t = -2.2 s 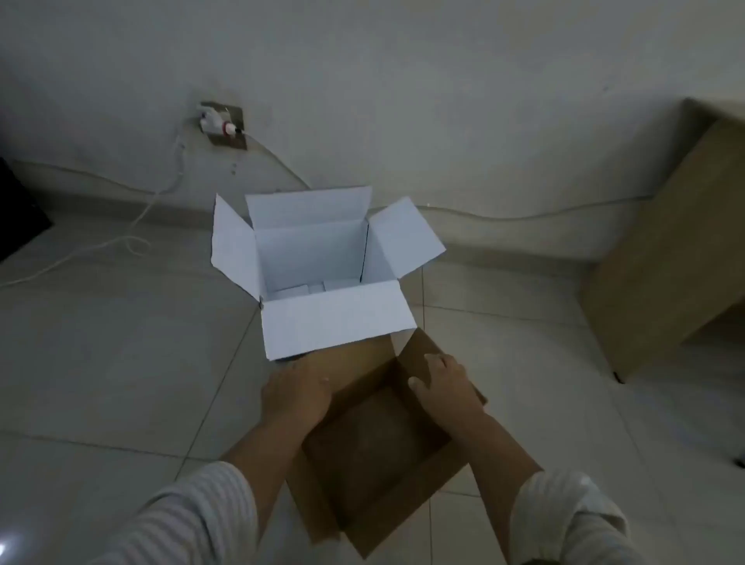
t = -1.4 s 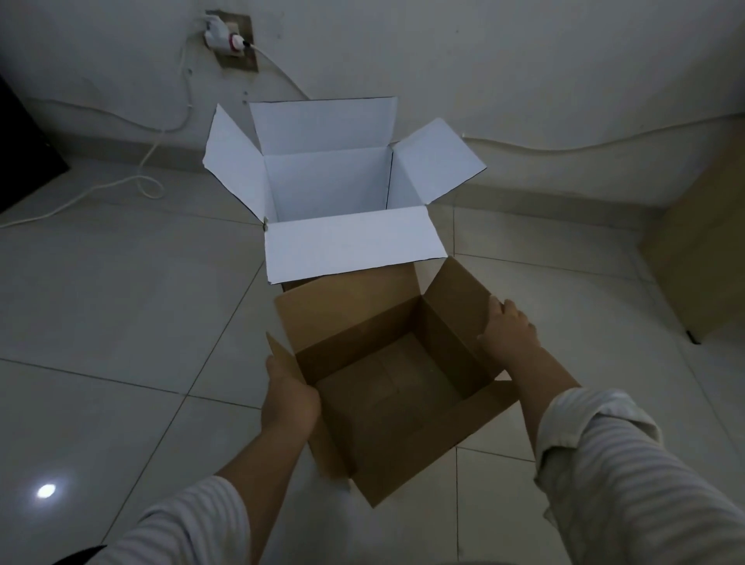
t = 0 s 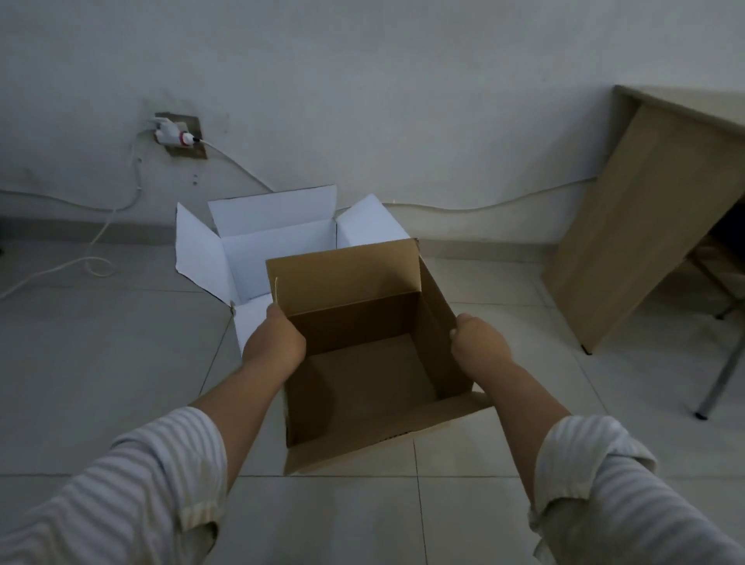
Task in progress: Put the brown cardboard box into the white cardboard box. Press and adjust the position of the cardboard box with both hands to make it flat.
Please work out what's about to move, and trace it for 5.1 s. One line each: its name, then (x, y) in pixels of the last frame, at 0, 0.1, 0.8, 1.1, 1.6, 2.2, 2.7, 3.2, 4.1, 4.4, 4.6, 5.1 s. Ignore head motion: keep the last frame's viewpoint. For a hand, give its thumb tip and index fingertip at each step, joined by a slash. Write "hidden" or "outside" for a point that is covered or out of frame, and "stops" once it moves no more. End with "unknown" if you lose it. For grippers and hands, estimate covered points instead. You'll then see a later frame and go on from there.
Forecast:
brown cardboard box: (363, 359) (356, 331) (302, 77) (273, 113) (276, 185) (294, 256) (297, 261) (302, 261) (330, 255) (336, 254) (343, 254) (396, 255)
white cardboard box: (289, 256) (289, 256) (289, 256) (289, 256) (289, 256) (289, 256) (289, 256) (301, 279) (334, 270) (335, 268) (341, 268) (388, 263)
left hand: (283, 338)/(280, 317) (265, 312)/(265, 294) (143, 62)/(150, 64) (158, 106)/(165, 103) (202, 176)/(205, 169) (235, 259)/(229, 246) (280, 281)/(263, 285) (294, 285)/(275, 295) (322, 282)/(308, 286) (324, 280)/(308, 285) (329, 281)/(313, 285) (386, 280)/(368, 284)
right hand: (457, 332)/(457, 330) (455, 303)/(457, 309) (425, 75)/(426, 95) (373, 108)/(377, 122) (348, 179)/(351, 189) (354, 248)/(355, 251) (334, 269)/(342, 272) (333, 289)/(347, 286) (356, 284)/(370, 287) (358, 281)/(372, 284) (364, 283)/(379, 285) (418, 282)/(430, 283)

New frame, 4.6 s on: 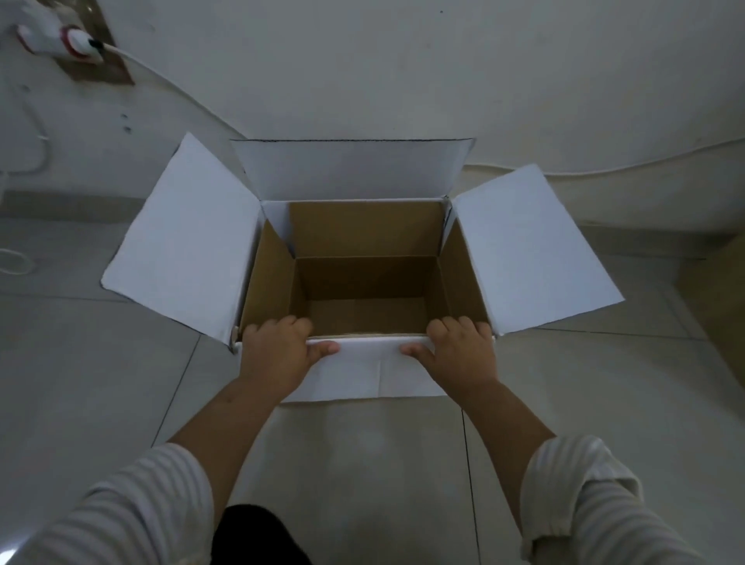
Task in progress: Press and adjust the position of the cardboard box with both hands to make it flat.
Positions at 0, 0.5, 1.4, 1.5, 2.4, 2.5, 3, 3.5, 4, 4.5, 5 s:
brown cardboard box: (365, 278) (472, 283) (622, 291) (630, 288) (712, 267) (710, 266) (697, 258) (718, 253) (735, 249) (733, 239) (726, 228)
white cardboard box: (361, 283) (480, 295) (638, 301) (645, 299) (724, 272) (721, 270) (698, 262) (723, 258) (741, 256) (737, 246) (727, 235)
left hand: (336, 336)/(306, 338) (449, 336)/(413, 336) (599, 338)/(553, 331) (605, 336)/(559, 327) (686, 318)/(635, 315) (680, 319)/(635, 315) (658, 321)/(626, 314) (680, 309)/(647, 302) (702, 301)/(672, 289) (701, 285)/(673, 272) (698, 273)/(669, 260)
right hand: (406, 340)/(433, 337) (515, 339)/(534, 335) (668, 351)/(677, 348) (675, 347)/(684, 344) outside outside outside outside outside outside (744, 282)/outside

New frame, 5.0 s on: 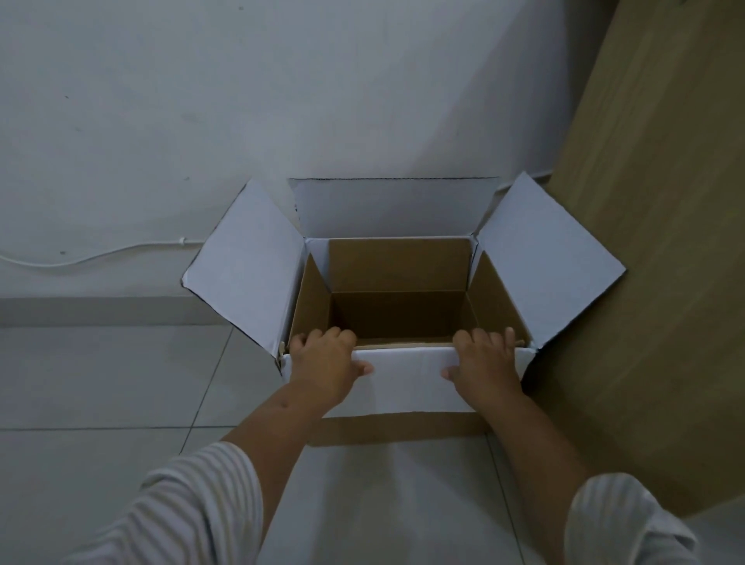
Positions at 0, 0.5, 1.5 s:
left hand: (372, 358)/(353, 343) (371, 357)/(353, 341) (370, 374)/(344, 328)
right hand: (441, 363)/(450, 342) (441, 362)/(450, 339) (443, 378)/(453, 327)

